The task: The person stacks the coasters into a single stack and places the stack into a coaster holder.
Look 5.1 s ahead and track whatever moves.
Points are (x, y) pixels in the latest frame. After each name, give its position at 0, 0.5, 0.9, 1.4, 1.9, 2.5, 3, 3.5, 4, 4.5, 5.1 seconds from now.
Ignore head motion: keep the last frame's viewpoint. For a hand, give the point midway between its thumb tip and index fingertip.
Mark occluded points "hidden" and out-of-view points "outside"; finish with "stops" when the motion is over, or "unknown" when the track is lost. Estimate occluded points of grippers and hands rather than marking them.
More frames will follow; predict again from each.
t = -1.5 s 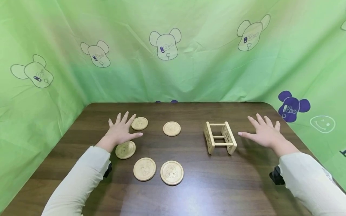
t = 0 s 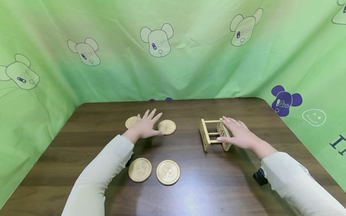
round wooden coaster: (167, 127) (167, 127) (167, 127) (168, 127) (169, 127) (169, 127) (167, 128) (164, 131) (161, 134) (158, 138) (156, 140)
left hand: (172, 122) (178, 125) (179, 126) (179, 126) (180, 127) (178, 127) (176, 127) (173, 129) (170, 133) (168, 137) (166, 140)

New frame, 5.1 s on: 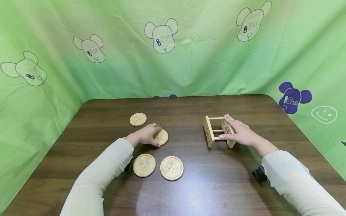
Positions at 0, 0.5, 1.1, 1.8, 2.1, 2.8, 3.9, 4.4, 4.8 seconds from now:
left hand: (170, 136) (170, 137) (168, 134) (160, 123) (155, 120) (153, 116) (151, 118) (149, 119) (147, 119)

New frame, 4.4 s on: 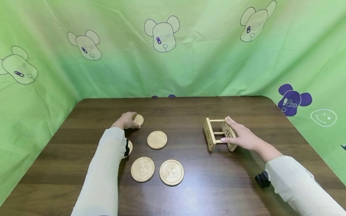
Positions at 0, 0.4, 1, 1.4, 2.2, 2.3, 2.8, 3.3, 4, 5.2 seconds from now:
round wooden coaster: (137, 120) (136, 120) (142, 122) (145, 124) (155, 132) (155, 132) (158, 136) stops
left hand: (147, 119) (146, 120) (152, 121) (156, 124) (166, 132) (167, 133) (169, 136) (170, 137) (170, 139) (161, 139)

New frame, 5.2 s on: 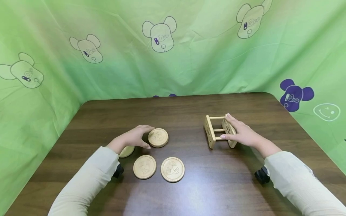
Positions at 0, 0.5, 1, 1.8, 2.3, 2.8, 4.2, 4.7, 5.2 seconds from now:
round wooden coaster: (126, 150) (126, 150) (126, 150) (127, 147) (126, 148) (126, 148) (143, 140) (150, 138) (155, 138)
left hand: (162, 138) (153, 141) (145, 144) (139, 147) (138, 148) (138, 148) (156, 139) (163, 138) (167, 138)

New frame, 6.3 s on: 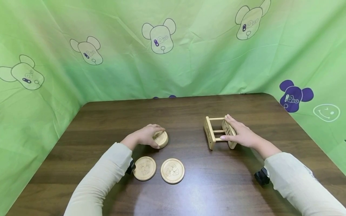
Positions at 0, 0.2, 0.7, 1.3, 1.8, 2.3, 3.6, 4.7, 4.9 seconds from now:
round wooden coaster: (144, 168) (144, 168) (144, 168) (144, 168) (144, 168) (144, 168) (145, 168) (146, 159) (148, 155)
left hand: (171, 138) (171, 138) (171, 137) (163, 140) (157, 147) (155, 154) (156, 169) (157, 159) (159, 155)

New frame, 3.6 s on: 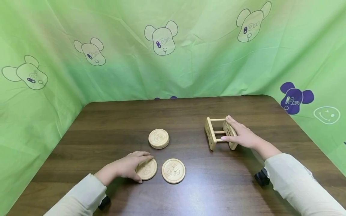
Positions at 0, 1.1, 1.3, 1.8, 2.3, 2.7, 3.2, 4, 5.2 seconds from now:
round wooden coaster: (146, 168) (148, 159) (150, 155) (154, 144) (156, 138) (158, 136) stops
left hand: (157, 169) (158, 159) (160, 155) (165, 145) (167, 139) (168, 136) (168, 136) (170, 136) (179, 153)

